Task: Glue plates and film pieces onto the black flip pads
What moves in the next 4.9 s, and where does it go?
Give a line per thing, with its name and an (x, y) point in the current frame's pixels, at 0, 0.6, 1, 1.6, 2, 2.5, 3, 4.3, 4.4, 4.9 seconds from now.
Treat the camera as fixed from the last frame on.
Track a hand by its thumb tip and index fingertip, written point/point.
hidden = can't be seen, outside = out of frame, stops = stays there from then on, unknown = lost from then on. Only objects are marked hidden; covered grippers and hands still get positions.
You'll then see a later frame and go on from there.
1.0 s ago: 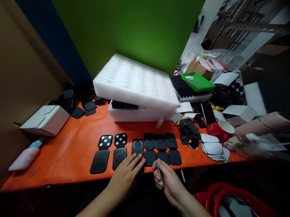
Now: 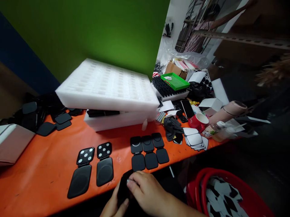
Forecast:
black flip pad: (124, 188) (124, 181) (127, 183) (124, 183) (127, 188) (128, 191) (124, 194) (118, 187) (119, 189) (123, 192)
thin silver metal tool: (130, 181) (128, 178) (128, 182) (126, 190) (131, 188) (137, 186) hidden (135, 196) (134, 197) (129, 195)
left hand: (126, 195)/(126, 177) (123, 191)/(124, 172) (126, 195)/(125, 172) (127, 193)/(123, 172) (126, 202)/(125, 174) (128, 199)/(130, 179) (124, 201)/(127, 184) (122, 183)/(121, 177) (121, 184)/(121, 177) (126, 195)/(127, 184)
right hand: (130, 181)/(129, 188) (129, 180)/(129, 184) (123, 195)/(129, 185) (122, 197)/(126, 195) (131, 176)/(129, 187) (129, 186)/(131, 195) (130, 185)/(134, 198) (133, 181)/(127, 198) (131, 186)/(127, 199) (130, 190)/(129, 205)

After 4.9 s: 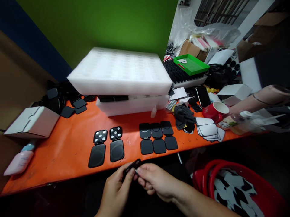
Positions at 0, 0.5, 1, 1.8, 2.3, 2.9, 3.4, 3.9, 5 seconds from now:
black flip pad: (132, 169) (131, 172) (134, 169) (129, 141) stops
black flip pad: (146, 139) (146, 139) (146, 139) (146, 139) (136, 164) (141, 164) (142, 160) (140, 157) (141, 161)
thin silver metal tool: (138, 172) (145, 178) (148, 165) (160, 155) (168, 145) (148, 161) (144, 159) (142, 162) (149, 159)
left hand: (135, 172)/(136, 163) (131, 179)/(134, 167) (132, 170)/(136, 161) (153, 160)/(148, 141) (137, 165)/(140, 158) (142, 178)/(143, 157) (140, 173)/(141, 154) (139, 170)/(138, 151) (136, 180)/(142, 158)
right hand: (138, 168)/(137, 180) (140, 166)/(139, 176) (147, 156)/(146, 167) (159, 145)/(156, 154) (170, 138)/(165, 139) (146, 162)/(144, 162) (139, 164)/(143, 165) (139, 164)/(140, 166) (142, 157)/(148, 165)

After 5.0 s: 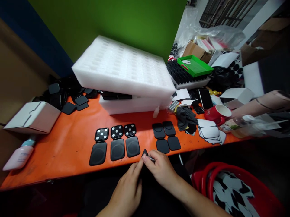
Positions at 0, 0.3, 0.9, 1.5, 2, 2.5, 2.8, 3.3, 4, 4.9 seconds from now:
black flip pad: (144, 161) (141, 166) (138, 163) (143, 168) (138, 163) (145, 169) (138, 162) (144, 169) (150, 140) (146, 135)
thin silver metal tool: (152, 159) (148, 161) hidden hidden (146, 159) (150, 166) (152, 170) (152, 168) (167, 160) (180, 154)
left hand: (138, 180)/(144, 158) (143, 173)/(144, 158) (135, 172)/(138, 159) (139, 177)/(146, 165) (140, 167)/(143, 155) (144, 176)/(152, 162) (143, 158)/(142, 155) (146, 173)/(151, 163) (151, 129)/(151, 129) (162, 155)/(167, 146)
right hand: (145, 156)/(151, 165) (141, 158)/(144, 167) (144, 156)/(142, 166) (148, 159)/(150, 167) (146, 156)/(144, 165) (149, 160)/(152, 171) (152, 158)/(147, 168) (152, 162)/(151, 171) (166, 151)/(164, 159) (181, 143)/(176, 149)

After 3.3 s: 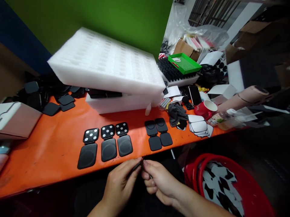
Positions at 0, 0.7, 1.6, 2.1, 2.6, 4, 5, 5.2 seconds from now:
black flip pad: (135, 168) (141, 138) (138, 134) stops
black flip pad: (153, 135) (153, 135) (153, 135) (145, 159) (141, 164) (137, 159) (140, 160) (140, 162)
thin silver metal tool: (144, 165) (158, 156) (171, 149) (174, 147) (150, 158) (143, 160) (144, 164) (145, 162)
left hand: (137, 171)/(142, 160) (142, 127)/(142, 127) (154, 152)/(159, 143) (147, 158)/(148, 159) (145, 178)/(145, 160) (143, 175)/(139, 153) (144, 174)/(143, 154) (147, 180)/(141, 155)
right hand: (143, 159)/(143, 168) (157, 147)/(155, 155) (171, 138)/(166, 144) (174, 139)/(169, 142) (150, 159)/(147, 160) (142, 161)/(139, 163) (140, 166)/(144, 171) (145, 156)/(141, 159)

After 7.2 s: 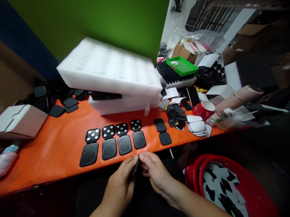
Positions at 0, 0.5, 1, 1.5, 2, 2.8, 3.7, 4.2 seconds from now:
black flip pad: (135, 167) (129, 159) (142, 169) (147, 135) (147, 132) (151, 130) (145, 129) (145, 129)
black flip pad: (163, 132) (163, 132) (163, 132) (163, 132) (163, 132) (163, 132) (162, 130) (168, 154)
thin silver metal tool: hidden (140, 165) (158, 165) (171, 165) (179, 164) (174, 159) (180, 151) (188, 143)
left hand: (134, 173)/(139, 158) (131, 159)/(131, 154) (138, 175)/(146, 163) (147, 127)/(146, 127) (149, 124)/(147, 124) (149, 129)/(148, 119) (174, 152)/(172, 132) (167, 155)/(177, 147)
right hand: (140, 155)/(142, 163) (139, 157)/(135, 166) (147, 155)/(150, 164) (171, 163)/(169, 169) (178, 161)/(178, 163) (171, 148)/(170, 154) (179, 151)/(176, 150) (188, 143)/(185, 143)

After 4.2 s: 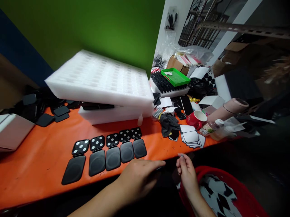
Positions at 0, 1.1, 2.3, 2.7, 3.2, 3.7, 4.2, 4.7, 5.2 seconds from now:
black flip pad: (157, 171) (134, 167) (129, 170) (130, 172) (132, 174) (124, 172) (128, 185) (123, 174) (131, 186)
thin silver metal tool: (180, 156) hidden (131, 173) (133, 171) (139, 173) (138, 178) (138, 184) (137, 189) (144, 200)
left hand: (156, 172)/(167, 163) (130, 183)/(135, 157) (131, 179)/(128, 158) (130, 187)/(130, 162) (122, 197)/(133, 169) (127, 173)/(132, 164) (124, 193)/(133, 177) (125, 173)/(127, 166) (128, 193)/(134, 182)
right hand: (181, 157)/(178, 156) (138, 163)/(137, 166) (126, 176)/(131, 173) (127, 172)/(127, 178) (132, 173)/(133, 178) (133, 165)/(130, 176) (133, 174)/(133, 184) (133, 175)/(128, 184) (138, 172)/(136, 182)

